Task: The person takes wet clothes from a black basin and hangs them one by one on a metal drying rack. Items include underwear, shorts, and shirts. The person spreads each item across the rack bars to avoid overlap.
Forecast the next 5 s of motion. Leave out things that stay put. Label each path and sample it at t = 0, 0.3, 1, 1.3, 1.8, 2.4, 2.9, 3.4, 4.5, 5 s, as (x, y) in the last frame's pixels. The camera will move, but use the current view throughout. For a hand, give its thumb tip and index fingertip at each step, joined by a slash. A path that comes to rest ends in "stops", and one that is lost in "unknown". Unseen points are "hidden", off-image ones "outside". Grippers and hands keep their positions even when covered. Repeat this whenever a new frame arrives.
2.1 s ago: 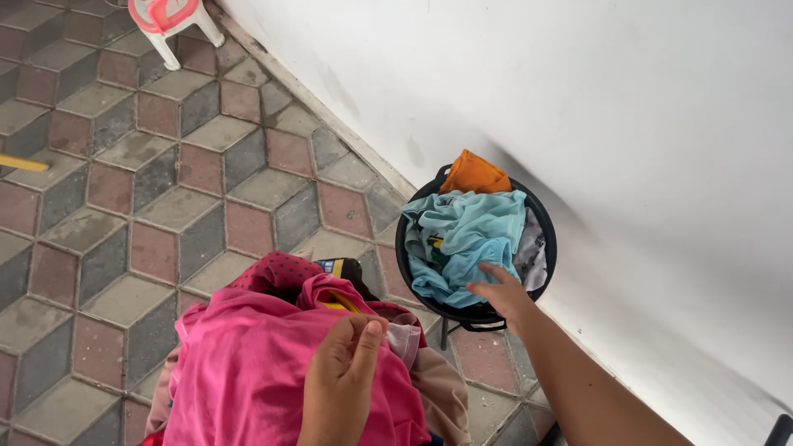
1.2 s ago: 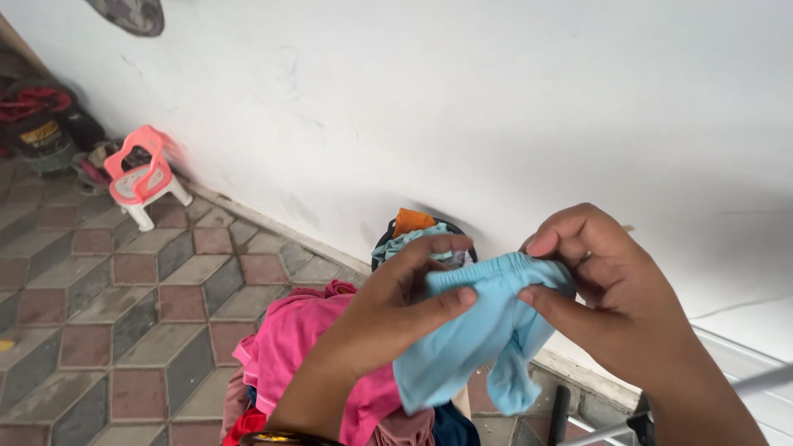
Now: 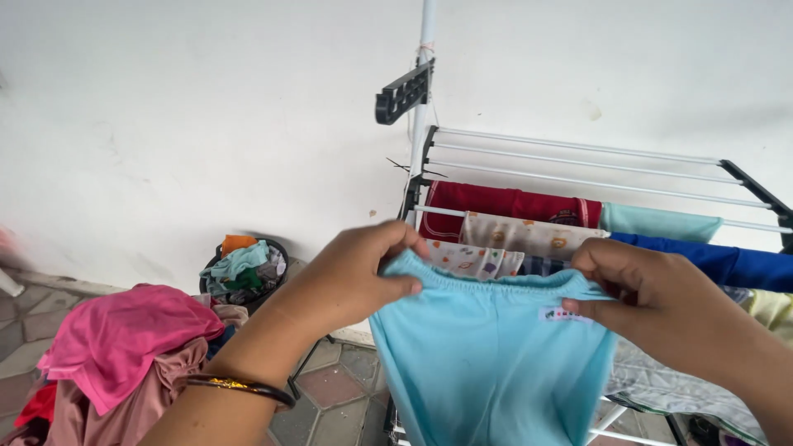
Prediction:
light blue shorts: (493, 353) (515, 341) (495, 345) (512, 342) (491, 353) stops
mint green tank top: (243, 260) (243, 260) (243, 260) (243, 260) (243, 260) (243, 260) (243, 260) (243, 260) (201, 204) (201, 239)
left hand: (418, 286)/(424, 263) (435, 278)/(426, 271) (473, 287)/(458, 271) (457, 305)/(460, 290) (407, 299)/(403, 283) (159, 287)/(165, 282) (118, 271)/(121, 269) (186, 243)/(188, 246) unknown
right hand: (571, 309)/(579, 304) (632, 320)/(642, 312) (555, 302)/(579, 284) (551, 313)/(561, 306) (542, 323)/(552, 291) (267, 255)/(270, 249) (231, 225)/(238, 230) (249, 243)/(255, 242) (207, 180)/(205, 176) (219, 201)/(217, 196)

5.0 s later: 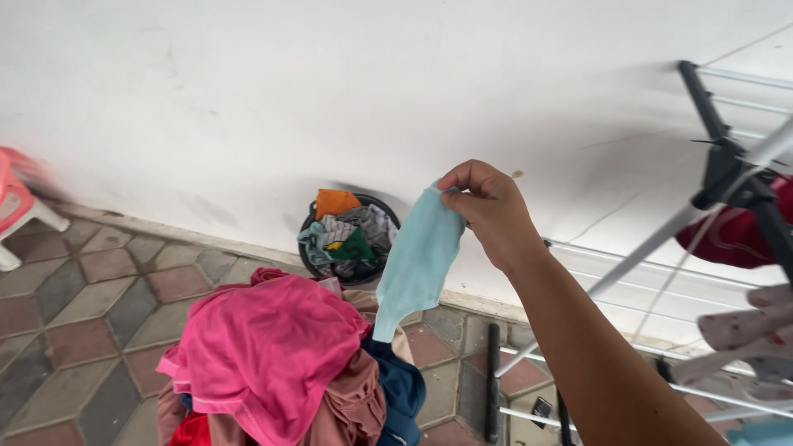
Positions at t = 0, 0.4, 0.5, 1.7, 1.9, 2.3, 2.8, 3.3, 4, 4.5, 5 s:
mint green tank top: (419, 258) (632, 296) outside outside outside outside outside outside outside outside outside
right hand: (448, 199)/(441, 189) (641, 244)/(621, 230) outside unknown

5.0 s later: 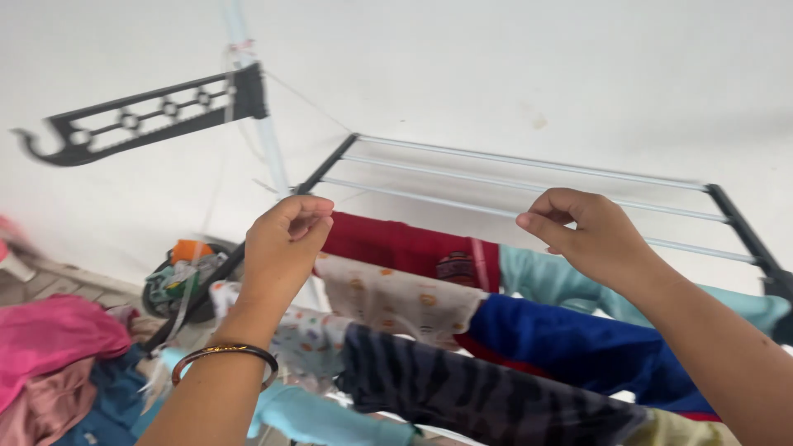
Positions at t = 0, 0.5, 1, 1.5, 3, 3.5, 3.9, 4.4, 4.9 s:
green and striped numbered shirt: (171, 287) (171, 287) (171, 287) (171, 287) (177, 278) (123, 252) (54, 249) outside outside
left hand: (325, 228)/(331, 214) outside outside outside (130, 287)/(138, 287) (108, 264)/(132, 274) (44, 231)/(67, 233) (2, 245)/(27, 265) outside
right hand: (528, 224)/(530, 233) (98, 272)/(123, 287) outside (80, 239)/(76, 254) (186, 298)/(200, 294) (133, 240)/(135, 233) (82, 243)/(84, 246) (75, 258)/(88, 254) outside/(104, 385)

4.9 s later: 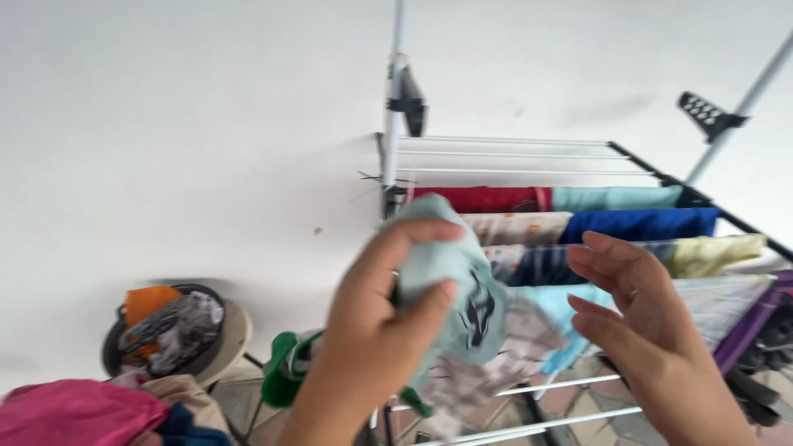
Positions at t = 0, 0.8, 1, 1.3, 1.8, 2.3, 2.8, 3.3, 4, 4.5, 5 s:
green and striped numbered shirt: (452, 328) outside (781, 215) (681, 138) (640, 92) (612, 71) (548, 107) (502, 143) (461, 188) (476, 177) (453, 176)
left hand: (452, 298)/(462, 237) (654, 304)/(652, 292) (604, 174)/(611, 171) (622, 92)/(633, 80) (574, 26)/(578, 25) (529, 4)/(516, 10) (498, 47)/(477, 58) (454, 115)/(441, 118) (419, 175)/(423, 174) (437, 169)/(434, 166) (486, 177)/(481, 170)
right hand: (575, 322)/(578, 247) outside outside (741, 205)/(711, 147) (701, 95)/(678, 95) (674, 31)/(680, 15) (589, 69)/(589, 62) (536, 117)/(535, 113) (497, 181)/(493, 178) (520, 177)/(517, 171) (526, 159)/(524, 168)

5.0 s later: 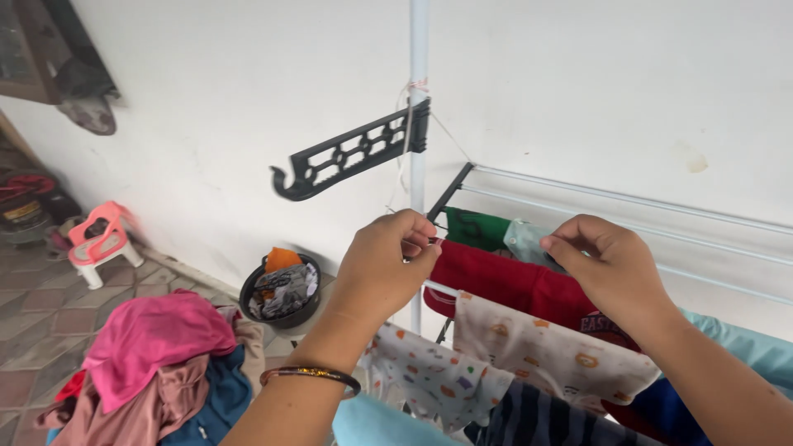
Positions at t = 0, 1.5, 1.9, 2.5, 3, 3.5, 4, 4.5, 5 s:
grey sports bra with lettered straps: (283, 287) (283, 287) (283, 287) (299, 285) (256, 244) (208, 269) (202, 345) hidden hidden
lavender cartoon-print garment: (301, 285) (301, 285) (301, 285) (301, 285) (269, 287) (216, 291) (208, 342) (438, 396) (484, 333)
left hand: (430, 254)/(433, 244) (175, 278)/(185, 282) (235, 273)/(240, 278) (253, 299)/(257, 304) (239, 269)/(251, 284) (177, 244)/(193, 246) (165, 248)/(205, 268) (390, 297)/(413, 279) (502, 329)/(471, 288)
right hand: (547, 246)/(545, 257) (279, 254)/(278, 258) (287, 281)/(291, 280) (297, 307)/(301, 300) (263, 238)/(265, 238) (207, 268)/(225, 250) (251, 318)/(265, 302) unknown

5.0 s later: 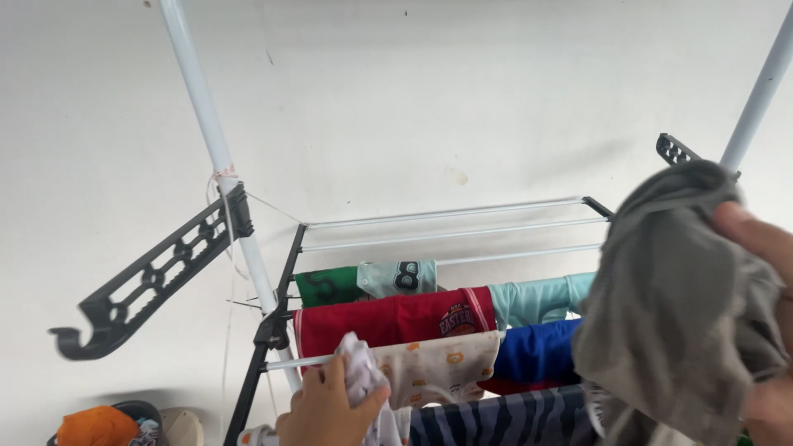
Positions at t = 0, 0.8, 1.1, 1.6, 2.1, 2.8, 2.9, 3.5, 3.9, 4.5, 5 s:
grey sports bra with lettered straps: hidden (557, 261) (558, 242) (466, 272) (493, 230) (474, 196) (481, 177) (545, 202) (522, 216) (474, 269) (498, 269)
lavender cartoon-print garment: (365, 390) hidden hidden (413, 363) hidden hidden hidden hidden hidden hidden (387, 429)
left hand: (378, 379)/(337, 353) (550, 197)/(537, 215) (522, 163)/(506, 181) (463, 172)/(448, 192) (481, 120)/(470, 162) (360, 98)/(363, 123) (382, 96)/(380, 116) (457, 259)/(448, 251) (487, 234)/(483, 234) (439, 257)/(428, 251) (363, 415)/(337, 403)

